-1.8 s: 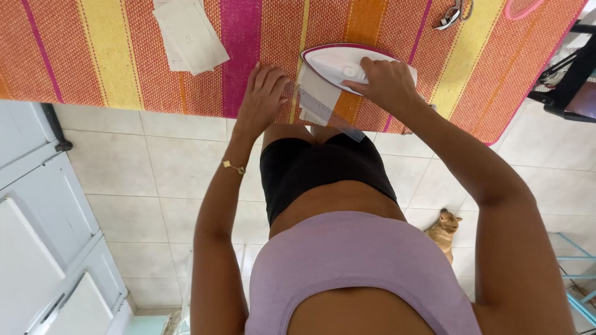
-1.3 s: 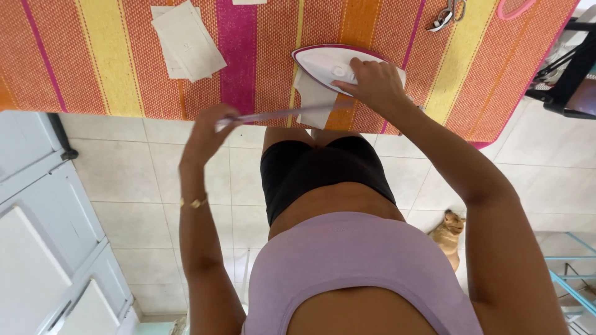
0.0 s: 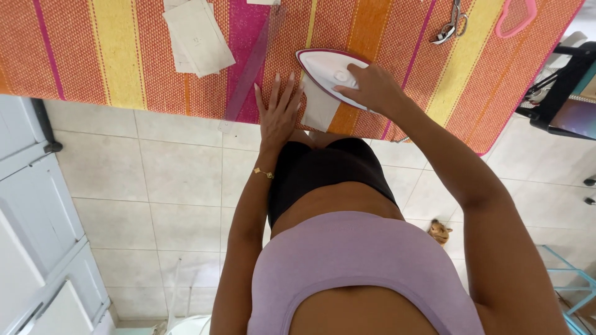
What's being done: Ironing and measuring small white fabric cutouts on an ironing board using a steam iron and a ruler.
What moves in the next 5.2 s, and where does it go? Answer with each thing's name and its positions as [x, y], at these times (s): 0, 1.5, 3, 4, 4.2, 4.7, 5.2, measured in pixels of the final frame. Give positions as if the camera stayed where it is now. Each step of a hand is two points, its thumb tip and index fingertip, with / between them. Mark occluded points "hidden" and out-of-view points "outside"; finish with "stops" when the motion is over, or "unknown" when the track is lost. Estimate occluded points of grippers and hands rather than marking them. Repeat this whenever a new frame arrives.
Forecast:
white and magenta steam iron: [343, 77] [341, 77] [373, 102] [332, 83] [333, 87] [332, 87] [336, 92]
left hand: [296, 98]/[302, 82] [293, 102]/[303, 84] [306, 90]/[313, 70] [286, 87]/[283, 67] [279, 95]/[282, 70] [276, 97]/[280, 76] [296, 105]/[301, 95]
right hand: [334, 89]/[349, 76] [329, 84]/[347, 75] [363, 113]/[380, 102] [331, 102]/[344, 83] [353, 110]/[359, 83] [340, 104]/[349, 77] [331, 94]/[347, 93]

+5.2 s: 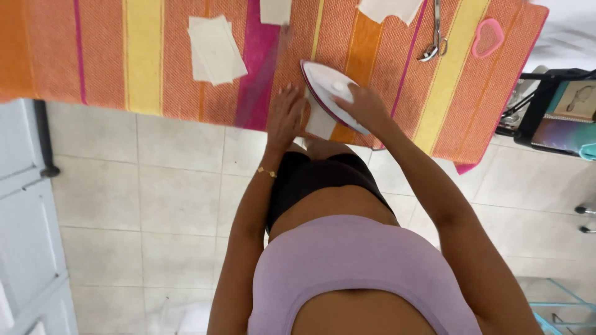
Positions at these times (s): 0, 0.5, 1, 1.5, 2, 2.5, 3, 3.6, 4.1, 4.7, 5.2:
white and magenta steam iron: [337, 94] [340, 101] [333, 92] [327, 85] [333, 91] [324, 80] [333, 88] [347, 99] [359, 109] [335, 90] [335, 87]
left hand: [301, 106]/[306, 96] [300, 105]/[305, 98] [299, 103]/[306, 94] [298, 103]/[305, 95] [296, 103]/[303, 94] [295, 102]/[303, 94] [296, 104]/[305, 92] [305, 96]/[317, 82] [307, 94]/[316, 81] [295, 84]/[291, 63] [298, 84]/[298, 65]
right hand: [333, 95]/[347, 96] [333, 106]/[352, 100] [327, 96]/[345, 93] [322, 90]/[339, 89] [327, 96]/[344, 94] [318, 84]/[337, 86] [328, 91]/[346, 94] [342, 101]/[360, 108] [354, 111]/[370, 124] [330, 95]/[349, 98] [330, 93]/[349, 97]

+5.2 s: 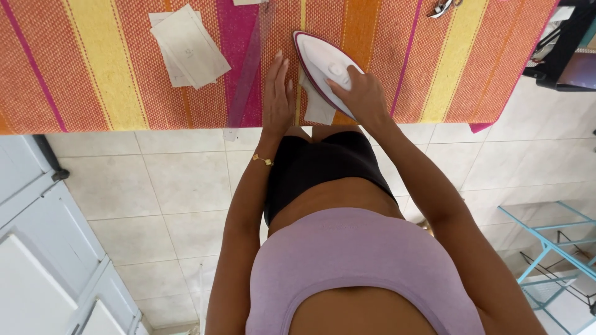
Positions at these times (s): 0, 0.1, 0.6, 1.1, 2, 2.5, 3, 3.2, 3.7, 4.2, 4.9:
white and magenta steam iron: [332, 71] [342, 77] [415, 73] stops
clear plastic ruler: [248, 73] [248, 73] [248, 73] [248, 73] [290, 87] [306, 74] stops
white fabric cutout with curved notch: [318, 100] [318, 100] [323, 94] [323, 88] [305, 82] [306, 81] [306, 81] [304, 86] [307, 86] [308, 85] [308, 82]
left hand: [290, 80]/[287, 60] [290, 78]/[287, 59] [331, 72]/[326, 59] [308, 83]/[300, 79] [288, 92]/[290, 80] [306, 107]/[304, 84] [306, 104]/[302, 81] [304, 102]/[300, 80] [303, 105]/[299, 82] [309, 107]/[302, 81] [310, 105]/[300, 79]
right hand: [327, 81]/[349, 80] [338, 84]/[359, 86] [405, 79]/[438, 67] [339, 97]/[340, 75] [317, 84]/[318, 71] [334, 87]/[333, 68] [297, 70]/[304, 59] [297, 72]/[303, 66] [313, 91]/[307, 75] [313, 99]/[309, 80] [345, 77]/[332, 68]

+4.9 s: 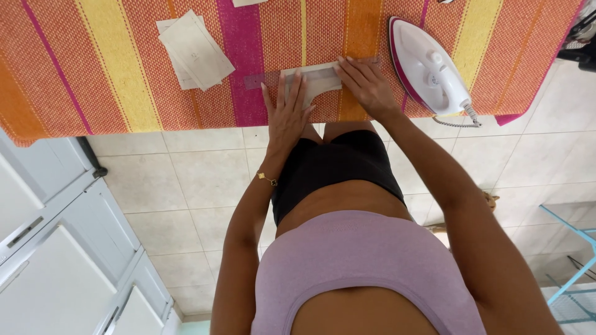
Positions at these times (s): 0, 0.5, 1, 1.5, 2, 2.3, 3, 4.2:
white and magenta steam iron: [429, 66] [429, 66] [429, 66] [429, 66] [429, 66] [429, 66] [431, 64] [366, 71]
clear plastic ruler: [313, 73] [301, 47] [297, 22] stops
white fabric cutout with curved notch: [313, 82] [313, 82] [315, 80] [317, 78] [314, 78] [315, 76] [316, 77] [303, 91]
left hand: [317, 103]/[305, 78] [295, 104]/[296, 87] [304, 88]/[319, 65] [323, 95]/[323, 71] [331, 98]/[326, 72] [333, 98]/[327, 71] [333, 98]/[326, 70] [290, 88]/[290, 69]
right hand: [351, 74]/[336, 65] [359, 42]/[350, 41] [338, 68]/[332, 52] [347, 77]/[339, 59] [346, 84]/[336, 69] [393, 50]/[397, 60] [433, 76]/[446, 69] [366, 92]/[386, 75]

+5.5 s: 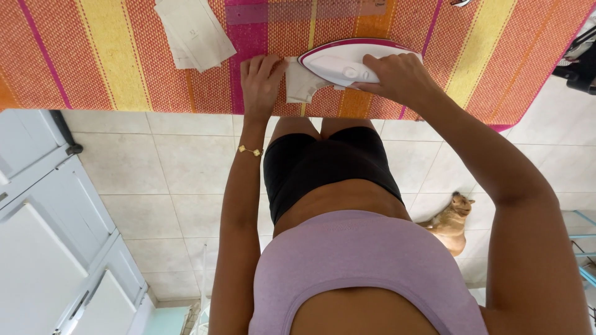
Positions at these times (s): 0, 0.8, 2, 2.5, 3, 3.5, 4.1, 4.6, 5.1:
white and magenta steam iron: [359, 64] [343, 62] [349, 63] [355, 63] [373, 66] [381, 66] [352, 62] [335, 61] [336, 60]
left hand: [282, 62]/[285, 63] [255, 83]/[265, 66] [258, 85]/[266, 68] [285, 78]/[288, 58] [286, 77]/[288, 58] [287, 77]/[289, 58] [285, 79]/[283, 60] [266, 80]/[263, 60] [266, 80]/[263, 59]
right hand: [355, 87]/[370, 66] [337, 86]/[353, 63] [346, 84]/[363, 60] [352, 83]/[371, 62] [370, 85]/[389, 64] [377, 84]/[396, 65] [349, 82]/[365, 59] [330, 82]/[345, 56] [331, 80]/[347, 57]

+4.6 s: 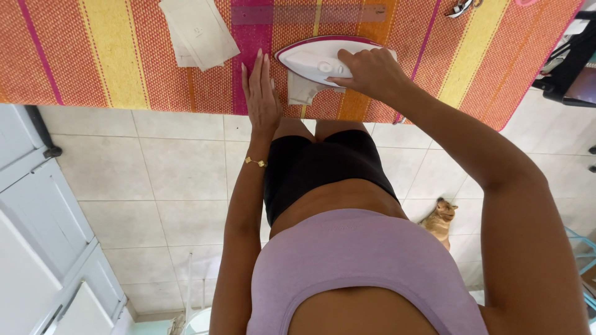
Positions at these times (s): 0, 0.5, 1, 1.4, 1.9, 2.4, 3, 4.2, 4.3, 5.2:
white and magenta steam iron: [335, 62] [336, 62] [357, 66] [374, 72] [384, 72] [344, 63] [329, 60] [375, 73] [379, 73] [331, 65]
left hand: [268, 79]/[266, 58] [268, 78]/[266, 58] [268, 76]/[286, 59] [273, 76]/[289, 59] [274, 75]/[288, 59] [267, 81]/[275, 63] [265, 82]/[260, 61] [286, 79]/[288, 60] [286, 80]/[287, 60] [256, 87]/[262, 64]
right hand: [330, 83]/[345, 58] [331, 81]/[347, 59] [353, 86]/[368, 63] [373, 91]/[391, 71] [382, 92]/[397, 73] [339, 82]/[355, 60] [324, 79]/[341, 56] [372, 91]/[390, 73] [377, 91]/[393, 72] [326, 88]/[340, 63]

